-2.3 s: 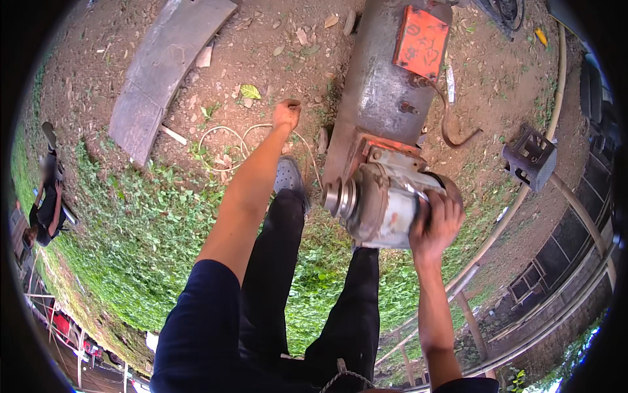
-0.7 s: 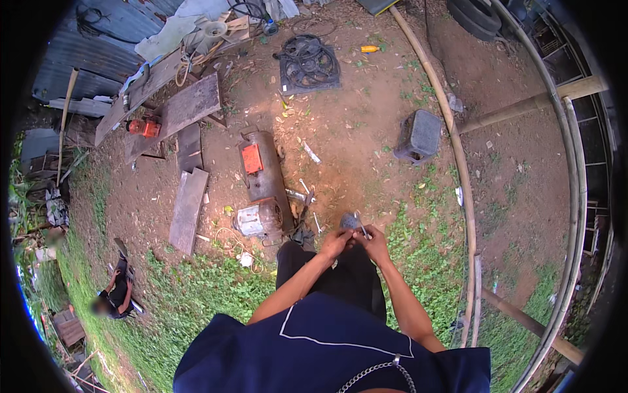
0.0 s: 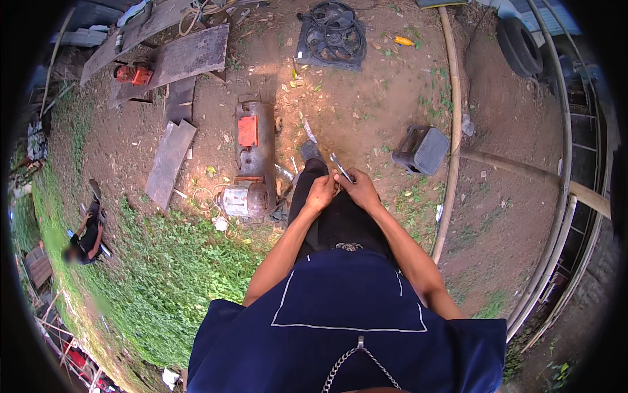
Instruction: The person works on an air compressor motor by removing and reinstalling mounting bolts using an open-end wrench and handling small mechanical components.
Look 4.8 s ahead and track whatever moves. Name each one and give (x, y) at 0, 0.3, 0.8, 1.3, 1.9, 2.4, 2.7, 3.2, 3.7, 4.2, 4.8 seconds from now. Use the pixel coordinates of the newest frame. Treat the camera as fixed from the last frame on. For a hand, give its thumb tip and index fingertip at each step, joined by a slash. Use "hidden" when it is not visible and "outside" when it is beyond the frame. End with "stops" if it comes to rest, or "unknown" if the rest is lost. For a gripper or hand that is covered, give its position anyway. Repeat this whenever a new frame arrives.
silver open-end wrench: (341, 169) (336, 125) (333, 98) (325, 62) (312, 71) (293, 103) (294, 108) (295, 104) (296, 105) (293, 108) (290, 110)
small mounting bolt: hidden hidden (325, 124) (314, 113) (300, 127) (293, 134) (292, 125) (294, 113) (294, 112) hidden hidden
left hand: (336, 170)/(339, 186) (330, 131)/(335, 151) (326, 117)/(330, 123) (317, 107)/(315, 110) (302, 123)/(300, 126) (293, 132)/(292, 132) (293, 124)/(294, 123) (290, 114)/(293, 113) stops
right hand: (336, 176)/(344, 184) (334, 137)/(341, 139) (333, 101)/(336, 102) (322, 65)/(326, 64) (310, 75)/(310, 76) (293, 110)/(290, 110) (295, 114)/(292, 113) (298, 110)/(294, 109) (296, 111)/(293, 109) (294, 110)/(298, 111) (293, 113)/(291, 112)

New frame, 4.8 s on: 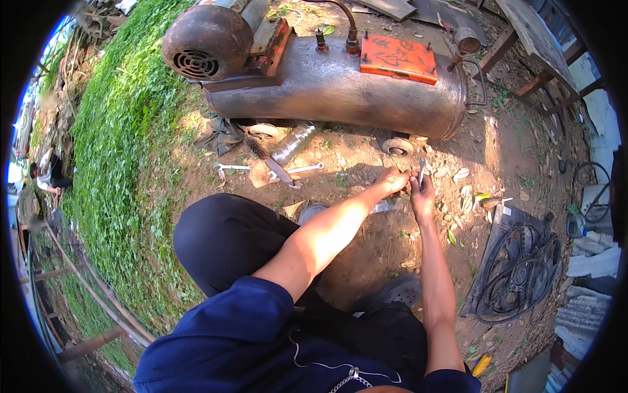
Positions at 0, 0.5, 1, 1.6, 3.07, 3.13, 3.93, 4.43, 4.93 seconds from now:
silver open-end wrench: (422, 172) (388, 157) (406, 137) (364, 151) (335, 180) stops
left hand: (408, 174)/(403, 185) (378, 155)/(374, 159) (396, 132)/(404, 142) (355, 157)/(361, 174) (309, 138)/(316, 134) (310, 136)/(317, 133) (268, 116)/(271, 117) (200, 83)/(206, 70) (193, 82)/(219, 60)
right hand: (411, 178)/(412, 175) (379, 163)/(383, 156) (406, 149)/(410, 141) (364, 152)/(365, 146) (314, 140)/(308, 132) (314, 137)/(307, 129) (309, 150)/(311, 149) (294, 150)/(295, 151) (260, 108)/(261, 108)

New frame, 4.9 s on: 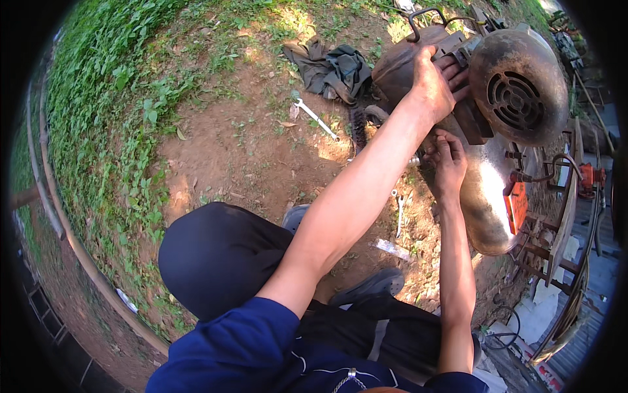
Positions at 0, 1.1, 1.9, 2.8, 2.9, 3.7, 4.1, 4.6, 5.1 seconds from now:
silver open-end wrench: (399, 216) (399, 216) (399, 216) (396, 212) (396, 213) (388, 219) (447, 325) hidden hidden
left hand: (432, 45)/(456, 56) (413, 179)/(405, 184) (392, 164)/(386, 172) (385, 199)/(374, 190) (385, 199)/(375, 191) (373, 221)/(371, 229) (432, 324)/(422, 328) outside unknown
right hand: (440, 137)/(435, 133) (426, 213)/(422, 217) (425, 224)/(419, 225) (386, 225)/(391, 224) (386, 224)/(392, 220) (398, 239)/(393, 235) (429, 330)/(422, 319) outside unknown

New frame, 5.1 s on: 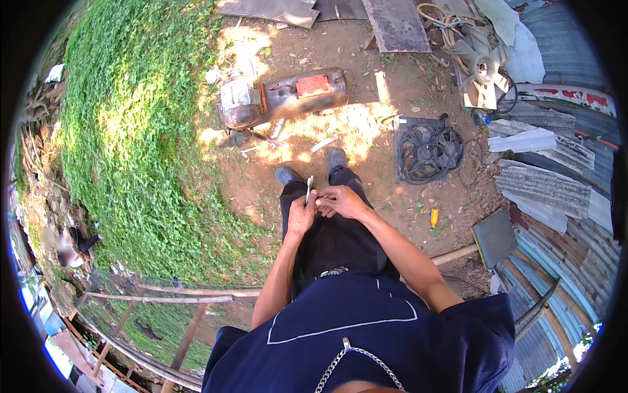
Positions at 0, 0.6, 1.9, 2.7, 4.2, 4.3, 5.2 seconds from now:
silver open-end wrench: (308, 192) (313, 190) (329, 200) (266, 199) (82, 123) (82, 117) (126, 2)
left hand: (315, 190)/(315, 207) (321, 186)/(323, 197) (327, 202)/(329, 204) (282, 196)/(284, 192) (104, 125)/(108, 127) (103, 119)/(106, 122) (138, 18)/(138, 21)
right hand: (318, 198)/(318, 201) (322, 193)/(329, 198) (331, 211)/(335, 202) (286, 202)/(283, 193) (107, 127)/(110, 123) (106, 123)/(109, 118) (132, 19)/(140, 16)

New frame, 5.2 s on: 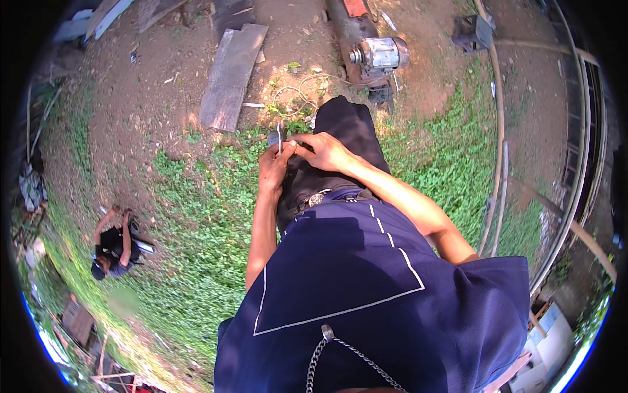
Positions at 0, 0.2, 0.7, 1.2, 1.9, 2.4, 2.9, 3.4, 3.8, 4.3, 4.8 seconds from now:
silver open-end wrench: (280, 139) (290, 123) (293, 95) (276, 89) (306, 86) (297, 87) (320, 90) (338, 88) (340, 93) (341, 96) (341, 87)
left hand: (293, 144)/(294, 149) (302, 132)/(301, 138) (293, 85)/(294, 108) (281, 86)/(277, 92) (310, 87)/(308, 92) (299, 85)/(294, 88) (323, 88)/(317, 88) (341, 85)/(336, 84) (344, 88)/(338, 85) (346, 94)/(342, 90) (345, 83)/(340, 82)
right hand: (295, 150)/(291, 140) (302, 137)/(301, 126) (321, 108)/(319, 108) (300, 106)/(299, 105) (312, 95)/(309, 95) (296, 95)/(294, 95) (318, 97)/(321, 96) (330, 100)/(330, 100) (334, 101)/(335, 101) (343, 106)/(345, 107) (335, 104)/(338, 101)

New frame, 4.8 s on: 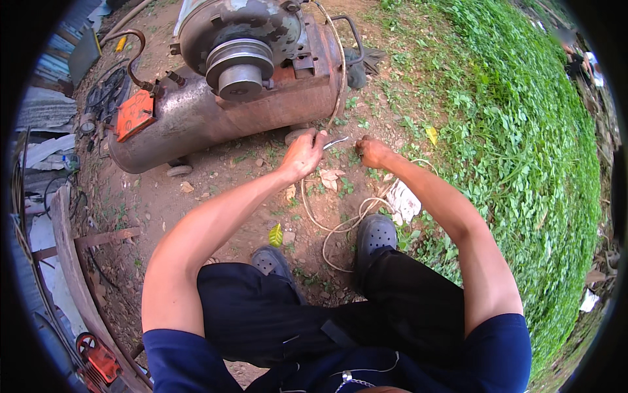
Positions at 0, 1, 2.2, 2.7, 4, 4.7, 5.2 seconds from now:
silver open-end wrench: (335, 142) (349, 153) (320, 178) (321, 178) (322, 180) hidden hidden
left hand: (324, 132)/(319, 143) (287, 95)/(288, 93) (292, 76)/(281, 71) (295, 72)/(291, 70) (284, 70)/(286, 68) (287, 68)/(286, 66) (288, 57)/(292, 57)
right hand: (363, 159)/(356, 153) (342, 130)/(335, 141) (317, 175)/(318, 185) (318, 176)/(319, 186) (320, 176)/(323, 185) (323, 180)/(331, 180) (325, 183)/(329, 178)

